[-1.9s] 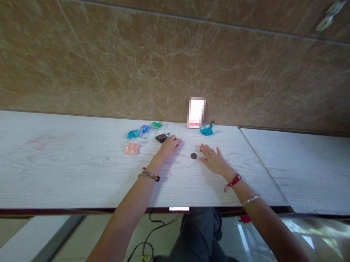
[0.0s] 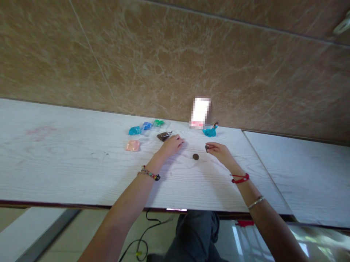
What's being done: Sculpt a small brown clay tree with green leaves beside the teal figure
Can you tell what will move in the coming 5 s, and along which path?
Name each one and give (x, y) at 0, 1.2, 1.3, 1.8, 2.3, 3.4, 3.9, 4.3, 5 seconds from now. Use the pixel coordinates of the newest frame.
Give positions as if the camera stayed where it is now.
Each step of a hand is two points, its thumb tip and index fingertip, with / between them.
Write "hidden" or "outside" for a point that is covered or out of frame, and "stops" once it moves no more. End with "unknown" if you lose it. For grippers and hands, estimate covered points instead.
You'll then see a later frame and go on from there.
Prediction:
brown clay stem: (207, 148) (197, 154) stops
bag of brown clay: (164, 136) (164, 136) (164, 136) (164, 136) (164, 136) (164, 136) (167, 135) (174, 135) (175, 135)
left hand: (182, 144)/(184, 143) (184, 145)/(186, 145) (184, 145)/(186, 145) (184, 146)/(186, 145) (184, 146)/(186, 145) (184, 145)/(186, 145) (169, 138)/(168, 133) (176, 139)/(178, 129) (178, 139)/(179, 128)
right hand: (207, 150)/(204, 147) (198, 156)/(195, 152) (198, 156)/(195, 152) (198, 157)/(195, 153) (198, 158)/(194, 151) (205, 150)/(204, 140) (205, 145)/(202, 141) (189, 135)/(185, 134) (182, 136)/(178, 136)

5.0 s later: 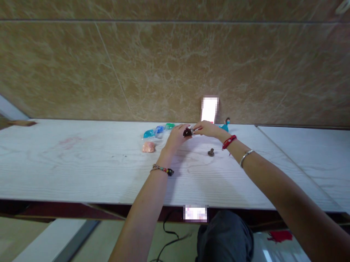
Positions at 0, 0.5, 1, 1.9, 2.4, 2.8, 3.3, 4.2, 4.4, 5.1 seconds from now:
bag of brown clay: (188, 132) (190, 134) (191, 135) (168, 133) stops
bag of green clay: (170, 126) (170, 126) (170, 126) (177, 123) (181, 121) (201, 130) (198, 134) (197, 136) stops
left hand: (191, 138)/(191, 126) (192, 139)/(192, 128) (194, 140)/(194, 130) (169, 134)/(162, 124) (181, 131)/(173, 120) (200, 139)/(199, 123) (202, 141)/(204, 126) (199, 141)/(204, 129) stops
right hand: (194, 133)/(191, 134) (201, 125)/(195, 126) (197, 133)/(194, 134) unknown

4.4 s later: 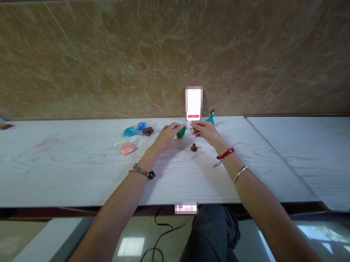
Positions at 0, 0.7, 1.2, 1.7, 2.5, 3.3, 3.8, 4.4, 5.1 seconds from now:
bag of green clay: (182, 132) (182, 133) (185, 129) (184, 125) (183, 124) (180, 129) (182, 132) (183, 130) (161, 130)
left hand: (182, 138)/(186, 125) (181, 138)/(187, 126) (186, 131)/(184, 129) (183, 133)/(183, 137) (179, 128)/(177, 133) (181, 136)/(181, 123) (183, 137)/(183, 129) (184, 136)/(183, 127) (161, 133)/(157, 126)
right hand: (191, 125)/(191, 125) (191, 128)/(190, 127) (188, 127)/(188, 129) (187, 130)/(184, 133) (192, 126)/(186, 127) (186, 130)/(184, 125) (183, 134)/(183, 130) (188, 130)/(188, 132) (218, 107)/(219, 108)

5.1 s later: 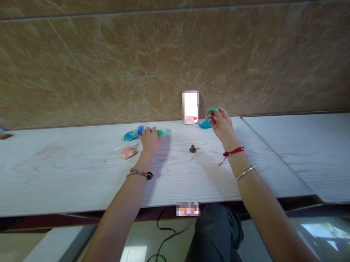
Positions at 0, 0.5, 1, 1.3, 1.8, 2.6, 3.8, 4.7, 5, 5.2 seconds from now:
brown clay stem: (192, 147) (192, 147) (192, 147) (192, 147) (192, 147) (192, 147) (181, 130) (189, 142) (191, 144) (192, 144)
brown clay disc: (192, 151) (192, 151) (192, 151) (192, 151) (192, 151) (192, 151) (180, 125) (192, 145) (193, 148) (194, 148)
small green clay piece: (212, 111) (195, 120) (189, 126) (185, 132) (191, 125) (207, 146) (210, 144) (211, 144) (209, 143) (206, 144)
left hand: (160, 136)/(156, 129) (187, 137)/(188, 134) (185, 133)/(184, 133) (181, 130)/(178, 132) (179, 128)/(176, 132) (187, 139)/(187, 140) (182, 132)/(181, 133) (190, 145)/(192, 140) (192, 148)/(197, 139) (193, 149)/(198, 136)
right hand: (213, 109)/(215, 110) (195, 119)/(193, 116) (189, 126)/(189, 121) (182, 139)/(181, 130) (188, 129)/(185, 125) (204, 149)/(198, 144) (207, 146)/(203, 145) (209, 147)/(205, 144) (208, 147)/(203, 143) (207, 146)/(201, 143)

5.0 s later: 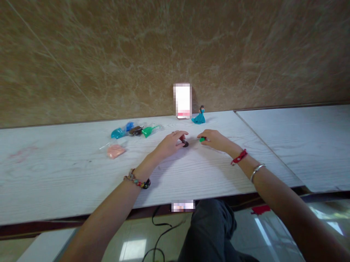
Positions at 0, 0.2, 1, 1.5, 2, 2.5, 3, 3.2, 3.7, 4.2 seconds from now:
small green clay piece: (202, 139) (199, 140) (199, 140) (200, 136) hidden hidden hidden hidden (209, 141) (207, 139)
left hand: (184, 145)/(189, 135) (185, 145)/(190, 131) (183, 144)/(186, 131) (182, 143)/(184, 130) (181, 142)/(182, 133) (180, 142)/(182, 134) (180, 142)/(181, 134) (180, 142)/(181, 135) (179, 142)/(181, 134) (181, 144)/(182, 137)
right hand: (201, 143)/(196, 139) (200, 142)/(193, 139) (196, 143)/(194, 141) (198, 139)/(195, 138) (198, 142)/(191, 139) (198, 143)/(191, 140) (203, 141)/(195, 137) (202, 143)/(192, 139) (205, 144)/(196, 138) (209, 143)/(202, 139)

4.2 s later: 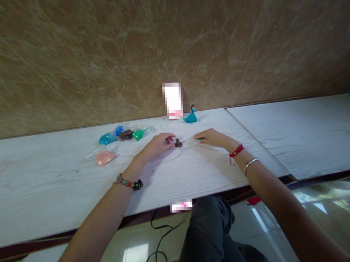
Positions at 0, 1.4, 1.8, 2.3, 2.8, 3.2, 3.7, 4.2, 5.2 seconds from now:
bag of brown clay: (126, 135) (126, 135) (126, 135) (128, 134) (129, 134) (137, 123) (154, 126) (165, 131) (167, 134)
small green clay piece: (200, 138) (176, 138) (186, 134) (180, 131) (169, 136) (169, 136) (169, 136) (169, 136) hidden
left hand: (174, 145)/(175, 138) (174, 145)/(175, 143) (173, 144)/(174, 139) (143, 131)/(142, 127) (130, 138)/(128, 136) (141, 128)/(140, 121) (156, 130)/(156, 124) (168, 134)/(165, 129) (168, 137)/(168, 134)
right hand: (202, 141)/(195, 138) (177, 138)/(172, 137) (185, 136)/(182, 135) (179, 130)/(178, 132) (156, 131)/(153, 131) (147, 118)/(144, 116) (163, 124)/(159, 125) (169, 131)/(169, 131) (175, 137)/(170, 131)

